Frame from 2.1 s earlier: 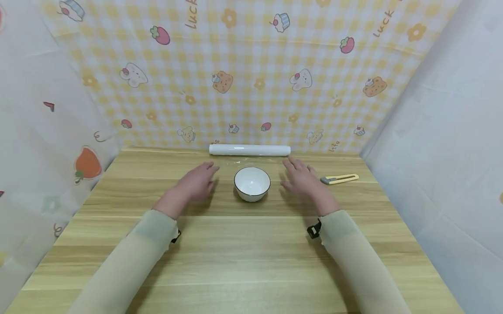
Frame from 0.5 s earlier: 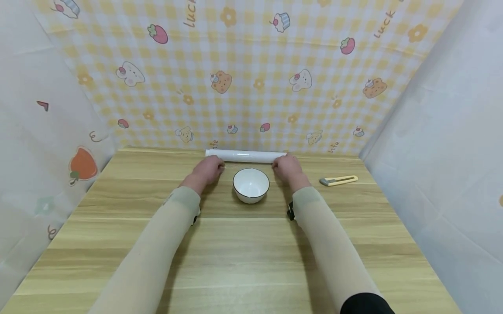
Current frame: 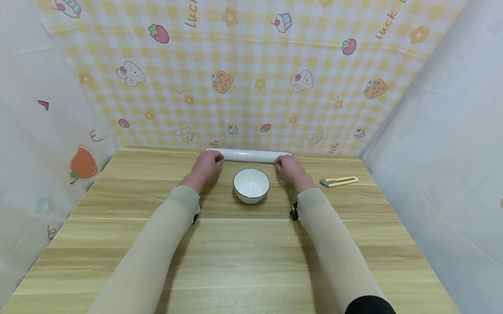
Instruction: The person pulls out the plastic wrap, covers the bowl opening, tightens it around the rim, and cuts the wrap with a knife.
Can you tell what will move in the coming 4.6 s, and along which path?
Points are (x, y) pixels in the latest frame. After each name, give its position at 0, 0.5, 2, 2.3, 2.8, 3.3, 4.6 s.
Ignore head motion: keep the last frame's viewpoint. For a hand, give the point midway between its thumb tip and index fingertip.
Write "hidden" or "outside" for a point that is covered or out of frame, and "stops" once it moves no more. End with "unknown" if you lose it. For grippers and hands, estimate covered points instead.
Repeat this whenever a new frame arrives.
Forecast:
left hand: (220, 161) (221, 161) (219, 150) (218, 144) (216, 137) (217, 127) (219, 116)
right hand: (274, 164) (273, 165) (279, 152) (280, 145) (280, 141) (282, 135) (287, 126)

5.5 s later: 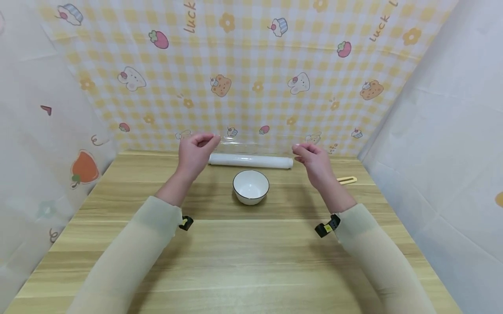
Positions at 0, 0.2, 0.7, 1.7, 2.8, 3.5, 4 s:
left hand: (215, 136) (215, 141) (211, 152) (211, 195) (212, 206) (211, 200) (218, 206)
right hand: (292, 146) (293, 151) (292, 163) (288, 204) (278, 210) (276, 209) (275, 207)

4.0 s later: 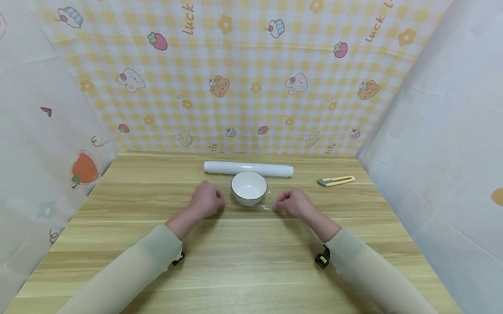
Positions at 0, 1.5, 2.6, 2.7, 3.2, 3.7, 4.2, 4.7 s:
left hand: (217, 205) (229, 188) (244, 198) (244, 198) (240, 196) stops
right hand: (273, 207) (263, 189) (256, 203) (256, 204) (255, 204) (253, 205) (256, 202) unknown

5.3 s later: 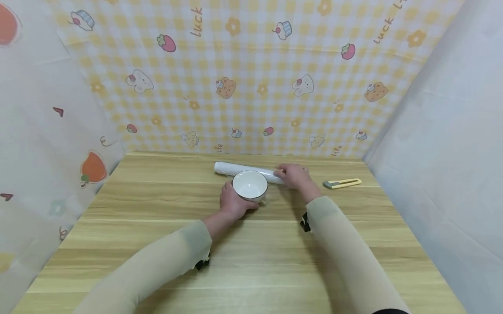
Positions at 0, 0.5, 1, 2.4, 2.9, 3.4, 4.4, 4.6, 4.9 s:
roll of plastic wrap: (259, 173) (264, 175) (276, 181) (279, 188) (279, 189) (279, 189) (287, 188) (289, 188) (293, 189)
left hand: (243, 195) (243, 196) (245, 193) (243, 183) stops
right hand: (273, 170) (280, 180) (284, 191) (279, 199) (279, 199) (278, 185) (281, 181) (284, 185) (291, 184)

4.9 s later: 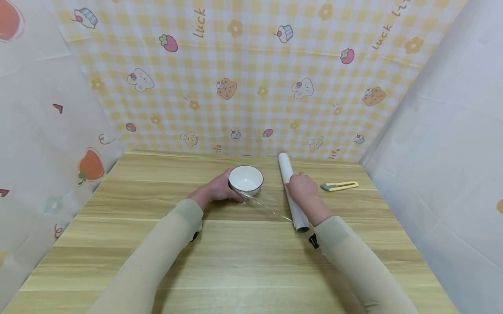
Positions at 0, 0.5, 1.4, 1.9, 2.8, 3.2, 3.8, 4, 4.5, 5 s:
roll of plastic wrap: (292, 190) (297, 190) (307, 190) (313, 190) (313, 190) (310, 190) stops
yellow utility knife: (340, 186) (340, 186) (340, 186) (340, 186) (340, 186) (340, 186) (340, 186) (340, 186) (353, 184) (342, 186)
right hand: (289, 186) (295, 182) (305, 180) (312, 185) (313, 188) (308, 190) (306, 189) (305, 191) (324, 179) (337, 184)

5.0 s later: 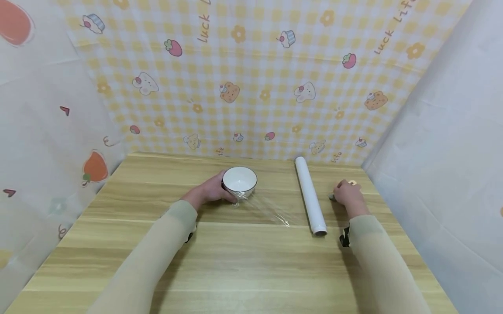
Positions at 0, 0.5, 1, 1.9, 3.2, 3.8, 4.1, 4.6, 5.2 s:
yellow utility knife: (343, 189) (341, 185) (336, 173) (330, 165) (323, 162) (318, 167) (316, 169) (308, 172) (304, 172)
left hand: (232, 187) (232, 187) (232, 187) (232, 187) (232, 187) (231, 187) (230, 170) (266, 155) (278, 167)
right hand: (339, 187) (339, 196) (334, 182) (328, 170) (321, 170) (315, 174) (313, 176) (306, 172) (301, 174)

